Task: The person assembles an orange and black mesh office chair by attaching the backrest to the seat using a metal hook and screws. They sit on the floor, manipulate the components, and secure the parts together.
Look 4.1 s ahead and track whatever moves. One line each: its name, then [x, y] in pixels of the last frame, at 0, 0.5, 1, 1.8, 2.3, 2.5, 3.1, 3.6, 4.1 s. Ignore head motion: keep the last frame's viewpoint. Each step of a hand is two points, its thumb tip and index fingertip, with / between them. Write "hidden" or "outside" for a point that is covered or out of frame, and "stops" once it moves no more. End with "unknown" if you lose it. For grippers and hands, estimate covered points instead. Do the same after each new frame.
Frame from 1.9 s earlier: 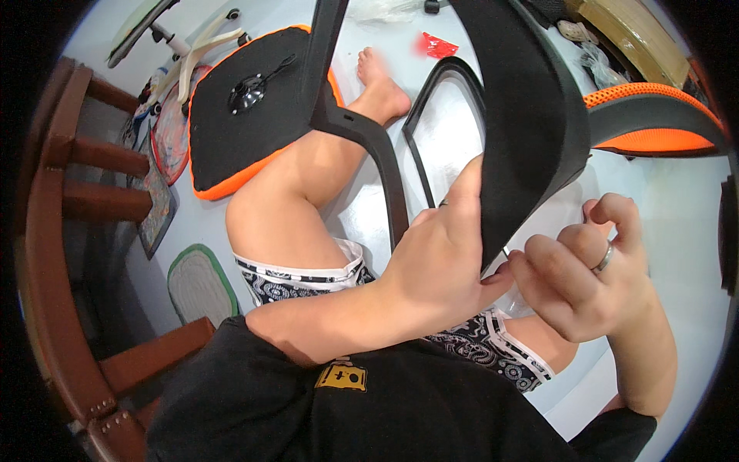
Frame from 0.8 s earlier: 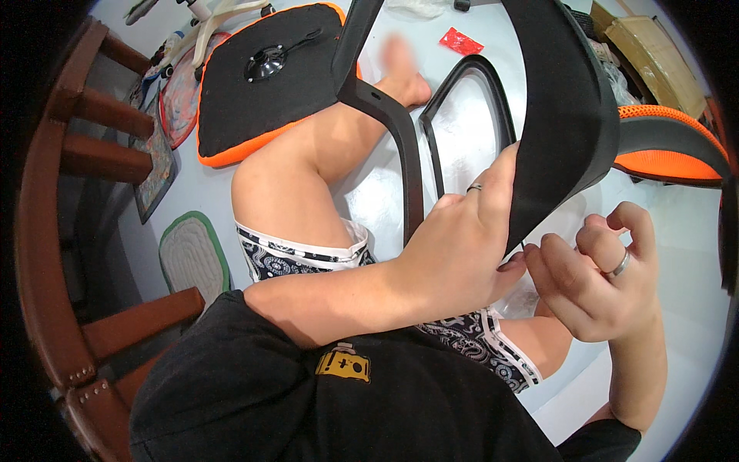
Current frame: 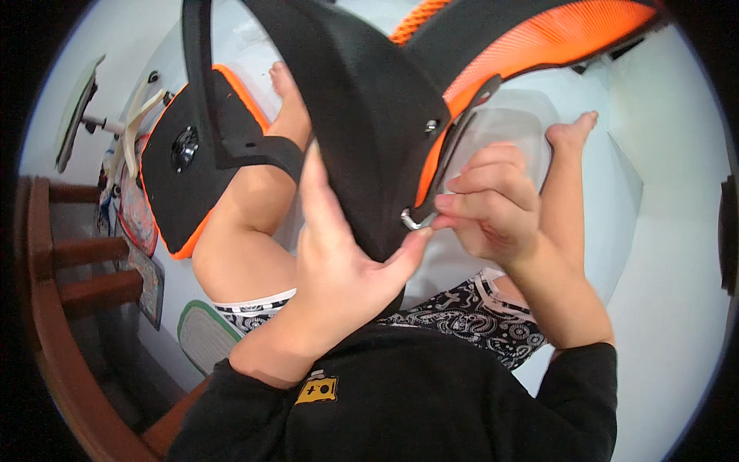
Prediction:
orange mesh chair backrest with black armrests: [462, 64] [445, 95] [444, 91] [460, 89] [460, 50] [448, 42] [449, 39] [446, 49] [466, 92]
silver L-shaped hex key: [420, 223] [386, 229] [409, 224] [442, 236] [435, 244] [437, 243] [439, 235] [440, 227] [432, 226]
left hand: [419, 227]/[325, 128] [389, 235]/[308, 134] [363, 229]/[310, 132] [401, 243]/[308, 136] [422, 246]/[323, 130] [429, 247]/[334, 130] [434, 244]/[342, 132] [428, 241]/[336, 130] [434, 252]/[326, 130]
right hand: [432, 223]/[443, 205] [388, 237]/[409, 234] [417, 233]/[427, 222] [437, 244]/[450, 218] [443, 245]/[428, 220] [440, 247]/[426, 225] [457, 227]/[456, 210] [456, 217]/[492, 187] [458, 192]/[465, 174]

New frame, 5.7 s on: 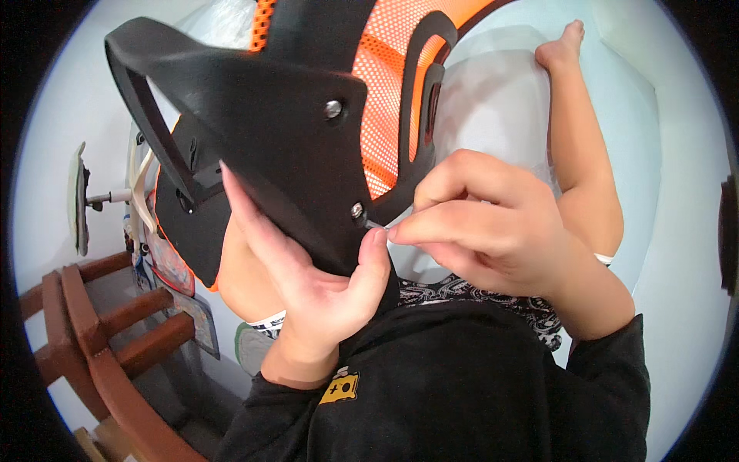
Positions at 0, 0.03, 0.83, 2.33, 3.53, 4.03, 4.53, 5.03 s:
orange mesh chair backrest with black armrests: [369, 64] [369, 61] [325, 9] outside [371, 65] [353, 79] [360, 82] [370, 82]
silver L-shaped hex key: [383, 229] [382, 224] [409, 218] [395, 207] [367, 208] [355, 215] [363, 211] [369, 219]
left hand: [373, 235]/[235, 164] [374, 235]/[233, 165] [400, 232]/[254, 147] [405, 223]/[262, 143] [311, 227]/[236, 154] [274, 211]/[225, 152] [269, 211]/[233, 148] [291, 220]/[236, 157]
right hand: [425, 234]/[404, 234] [424, 230]/[406, 226] [431, 228]/[405, 213] [440, 165]/[403, 202] [392, 203]/[407, 170] [379, 207]/[406, 178] [386, 211]/[411, 180] [385, 224]/[406, 196]

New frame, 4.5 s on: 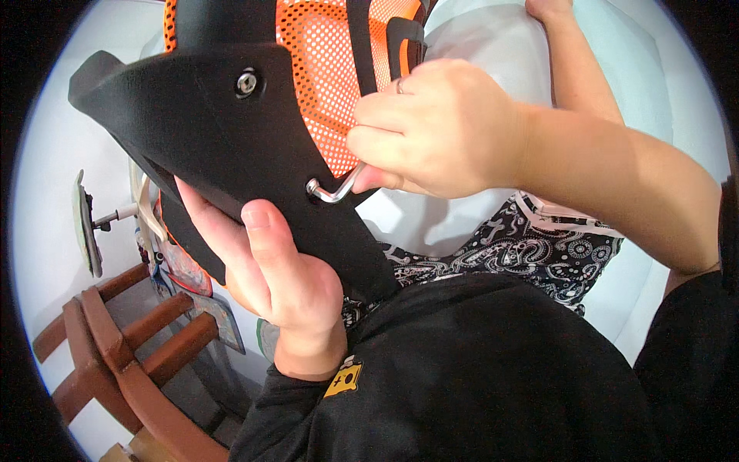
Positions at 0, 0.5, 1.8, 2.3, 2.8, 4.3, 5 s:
orange mesh chair backrest with black armrests: [312, 52] [321, 49] outside outside outside outside outside
silver L-shaped hex key: [343, 191] [353, 197] [265, 87] [301, 81] [327, 81] [297, 90] [451, 67]
left hand: [231, 207]/[195, 149] [254, 213]/[197, 158] [307, 106]/[110, 121] [298, 93]/[113, 114] [306, 122]/[115, 111] [295, 139]/[108, 119] [236, 191]/[135, 133]
right hand: [370, 187]/[392, 149] [372, 202]/[391, 168] [338, 14]/outside [322, 2]/outside [323, 52]/[335, 28] [343, 38]/[327, 35] [454, 67]/[439, 69]

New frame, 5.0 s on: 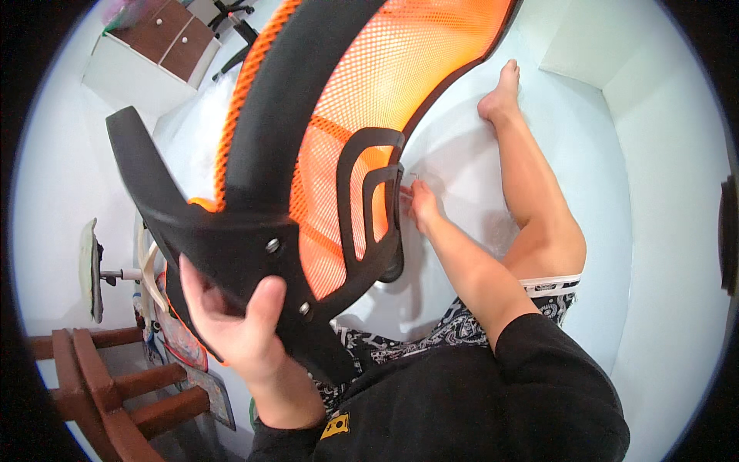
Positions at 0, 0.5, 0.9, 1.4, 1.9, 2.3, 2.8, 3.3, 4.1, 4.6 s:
orange mesh chair backrest with black armrests: [346, 121] [167, 67] [141, 132] [335, 185] [318, 215] [327, 168] hidden [489, 98] [432, 122] [395, 111]
silver L-shaped hex key: [413, 178] hidden outside outside [129, 3] hidden hidden hidden hidden hidden
left hand: [270, 277]/[199, 230] [198, 219]/[205, 196] [333, 179]/[331, 170] outside/[147, 415] [132, 195]/[137, 182] [133, 249]/[136, 231] [308, 240]/[258, 238] [348, 328]/[299, 283] [362, 288]/[377, 252] [415, 329]/[410, 282]
right hand: [415, 178]/[404, 181] outside unknown

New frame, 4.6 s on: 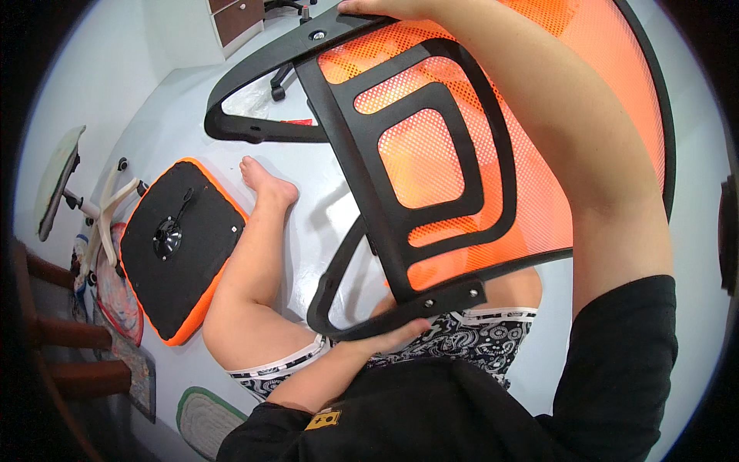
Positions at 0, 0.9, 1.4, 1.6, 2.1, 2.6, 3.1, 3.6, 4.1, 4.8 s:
orange mesh chair backrest with black armrests: [497, 156] [460, 145] [416, 146] [406, 149] [331, 123] [358, 151] [363, 164] [387, 178] [406, 186] [406, 188]
silver L-shaped hex key: hidden [337, 102] [315, 101] hidden hidden hidden hidden [559, 229] [459, 233] [457, 225]
left hand: [430, 325]/[424, 288] [450, 371]/[462, 343] [430, 342]/[443, 326] [426, 309]/[445, 290] [360, 211]/[391, 183] [415, 259]/[484, 268] [407, 217]/[432, 136] [437, 199]/[440, 136] [460, 198]/[461, 130] [457, 223]/[447, 161]
right hand: [344, 10]/outside [324, 133]/[349, 91] [304, 137]/[316, 97] [234, 112]/[239, 64] [505, 215]/[529, 168] [449, 233]/[463, 226] [460, 201]/[473, 193] [560, 229]/[556, 211] [453, 250]/[445, 235] [447, 239]/[431, 228]

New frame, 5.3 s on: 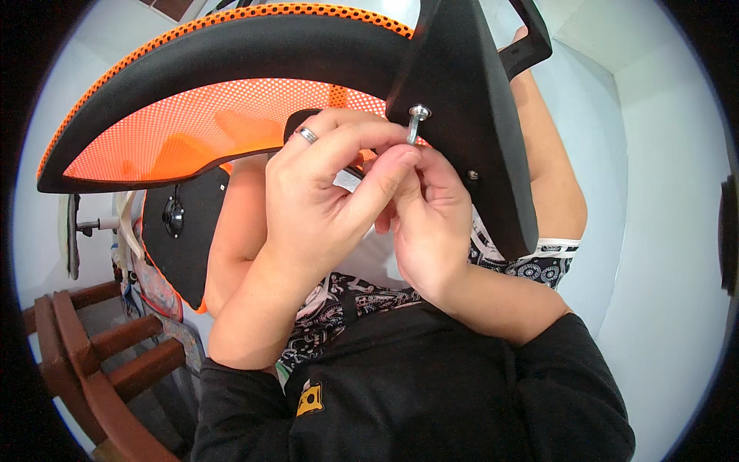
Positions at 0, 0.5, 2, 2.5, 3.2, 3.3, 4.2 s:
silver L-shaped hex key: [413, 129] [421, 136] [420, 136] [415, 136] [410, 140] [409, 141] [400, 153]
left hand: [405, 159]/[398, 138] [402, 154]/[398, 139] [416, 153]/[409, 148] [415, 146]/[396, 154] [409, 150]/[381, 152] [408, 150]/[384, 152] [370, 119]/[393, 201]
right hand: [393, 156]/[373, 142] [404, 291]/[388, 244] [480, 166]/[514, 82] [482, 172]/[512, 80] [478, 182]/[508, 91] [477, 182]/[508, 91] [454, 186]/[497, 81]

